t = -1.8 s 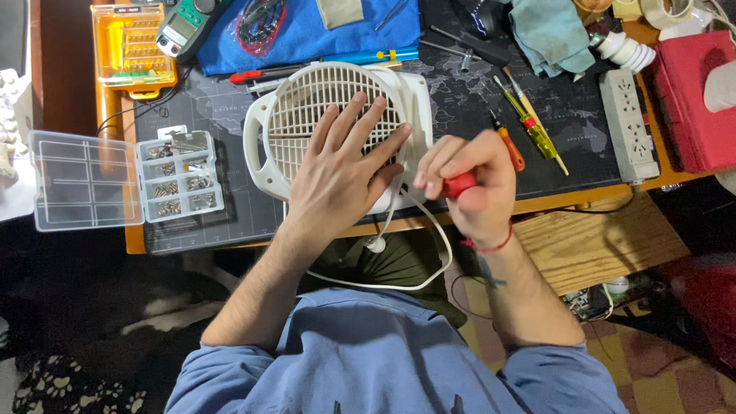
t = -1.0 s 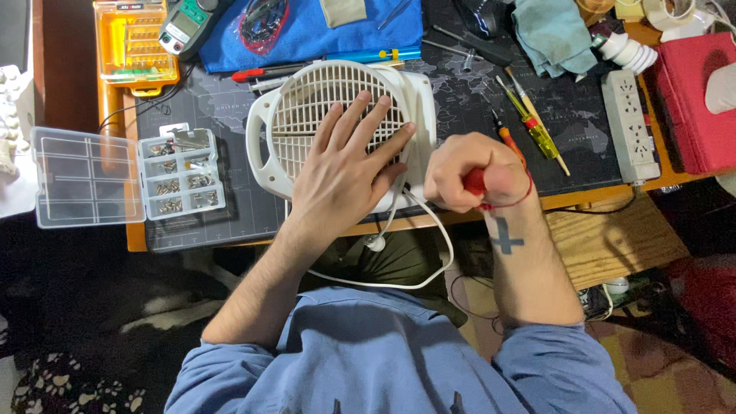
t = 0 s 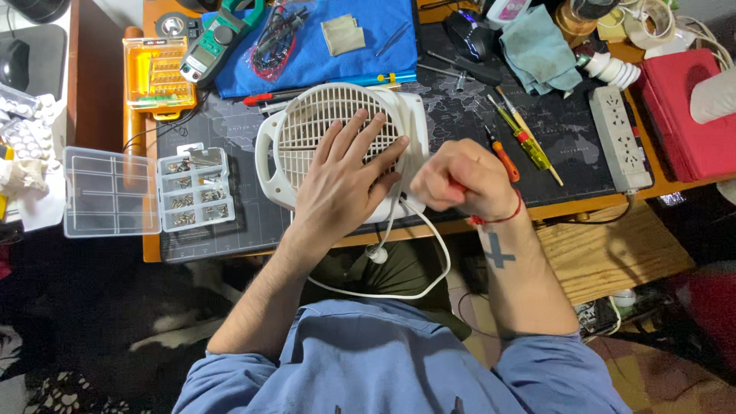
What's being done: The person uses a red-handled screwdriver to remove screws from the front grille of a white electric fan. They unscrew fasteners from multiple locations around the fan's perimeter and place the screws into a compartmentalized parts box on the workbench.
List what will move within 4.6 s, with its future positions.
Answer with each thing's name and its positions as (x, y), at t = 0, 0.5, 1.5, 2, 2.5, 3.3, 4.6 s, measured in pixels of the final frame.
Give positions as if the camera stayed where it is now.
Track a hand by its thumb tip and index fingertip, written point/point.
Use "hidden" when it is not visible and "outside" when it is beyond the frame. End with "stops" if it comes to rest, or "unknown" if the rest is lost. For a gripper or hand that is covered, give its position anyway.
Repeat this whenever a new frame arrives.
red-handled screwdriver: (457, 190) (441, 181) (436, 181) (437, 180) (437, 188) (436, 183) (440, 192)
right hand: (442, 159)/(459, 203) (447, 202)/(445, 167) (418, 200)/(437, 177) (445, 192)/(435, 181) (444, 193)/(435, 187) (446, 193)/(444, 175) (456, 202)/(436, 188)

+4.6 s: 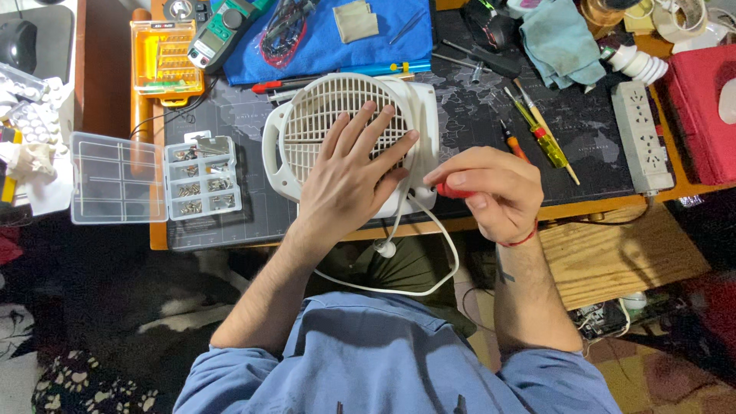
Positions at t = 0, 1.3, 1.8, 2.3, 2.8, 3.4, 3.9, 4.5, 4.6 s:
right hand: (471, 200)/(449, 184) (462, 190)/(450, 182) (465, 186)/(448, 177) (468, 187)/(448, 175) (474, 194)/(439, 176) (474, 192)/(444, 174) (451, 202)/(441, 171) (423, 191)/(453, 166) (452, 189)/(458, 165)

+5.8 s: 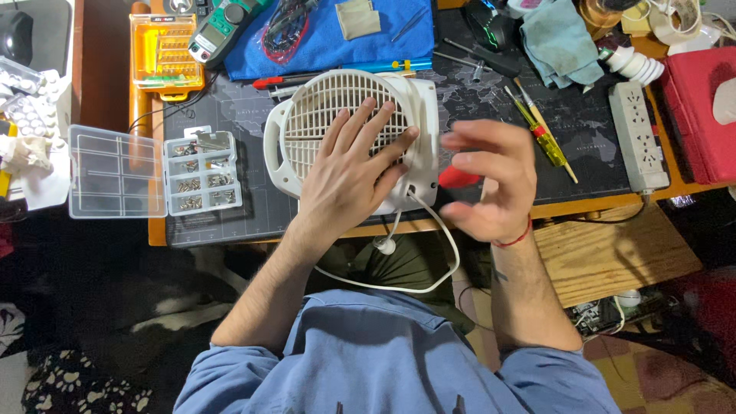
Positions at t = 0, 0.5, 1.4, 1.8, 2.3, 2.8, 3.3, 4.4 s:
red-handled screwdriver: (455, 176) (447, 172) (450, 176) (448, 172) (446, 169) (472, 175) (507, 164) (463, 165)
right hand: (468, 199)/(459, 163) (423, 191)/(442, 158) (423, 188)/(445, 154) (427, 186)/(443, 156) (426, 180)/(443, 149) (465, 185)/(486, 154) (513, 176)/(564, 141) (448, 174)/(465, 145)

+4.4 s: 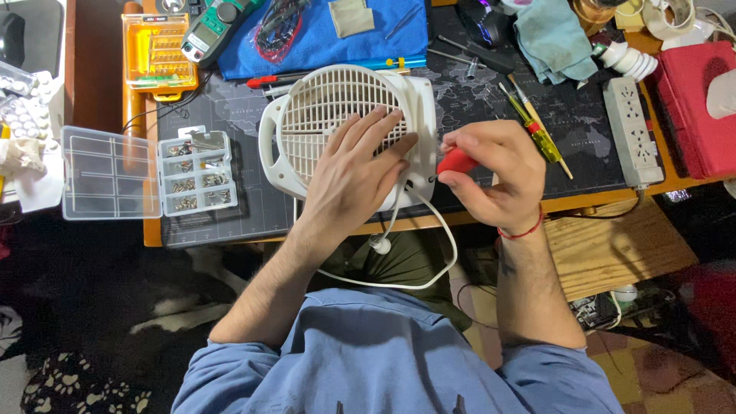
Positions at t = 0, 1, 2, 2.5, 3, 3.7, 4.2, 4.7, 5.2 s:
red-handled screwdriver: (455, 162) (456, 149) (450, 172) (451, 170) (454, 172) (450, 174) (447, 171) (480, 160) (501, 153)
left hand: (402, 161)/(413, 137) (407, 170)/(410, 153) (409, 181)/(415, 165) (409, 181)/(415, 165) (408, 181)/(410, 170) (409, 180)/(412, 167) (411, 179)/(412, 166) (413, 182)/(414, 166) (420, 187)/(410, 172)
right hand: (442, 171)/(457, 142) (439, 164)/(463, 117) (435, 180)/(440, 157) (432, 182)/(442, 149) (444, 181)/(446, 154) (435, 186)/(446, 158) (433, 184)/(447, 155) (472, 175)/(509, 131) (510, 169)/(564, 117)

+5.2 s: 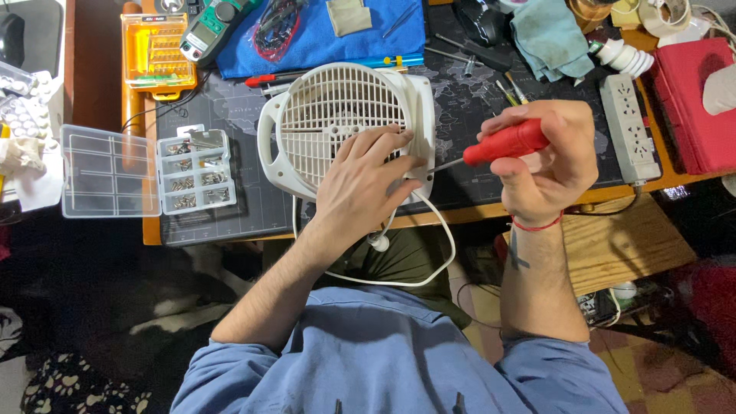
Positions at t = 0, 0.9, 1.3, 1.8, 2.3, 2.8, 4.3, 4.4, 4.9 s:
red-handled screwdriver: (498, 146) (448, 156) (473, 147) (488, 143) (450, 154) (451, 150) (466, 148) (467, 147) (473, 145)
left hand: (419, 183)/(409, 168) (418, 179)/(416, 167) (420, 177)/(418, 169) (422, 180)/(419, 169) (422, 175)/(419, 169) (421, 172)/(427, 159) (414, 175)/(418, 174) stops
right hand: (507, 162)/(560, 110) (433, 167)/(445, 134) (456, 162)/(489, 117) (479, 159)/(523, 108) (431, 167)/(449, 129) (425, 170)/(444, 116) (438, 167)/(455, 124) (440, 166)/(457, 121) (447, 166)/(466, 119)

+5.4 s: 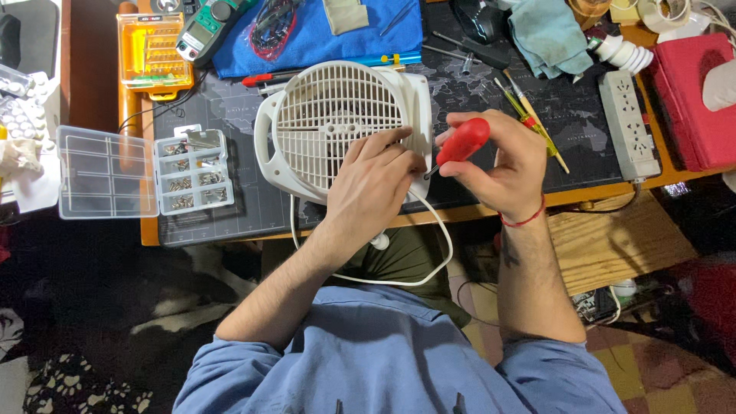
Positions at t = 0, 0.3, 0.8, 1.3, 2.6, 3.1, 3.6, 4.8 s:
red-handled screwdriver: (460, 144) (450, 145) (459, 143) (464, 141) (470, 135) (477, 132) (518, 114) (256, 134)
small metal screw: hidden hidden hidden hidden hidden hidden (393, 151) (204, 151)
left hand: (410, 174)/(415, 173) (412, 177)/(415, 174) (416, 178)/(418, 173) (417, 178)/(417, 174) (434, 190)/(419, 172) (423, 170)/(413, 168) (399, 157)/(393, 152) (201, 157)/(195, 149)
right hand: (434, 167)/(453, 120) (426, 164)/(439, 123) (430, 166)/(447, 118) (434, 165)/(453, 116) (442, 158)/(464, 107) (445, 160)/(469, 104) (518, 138)/(553, 89) (268, 151)/(271, 129)

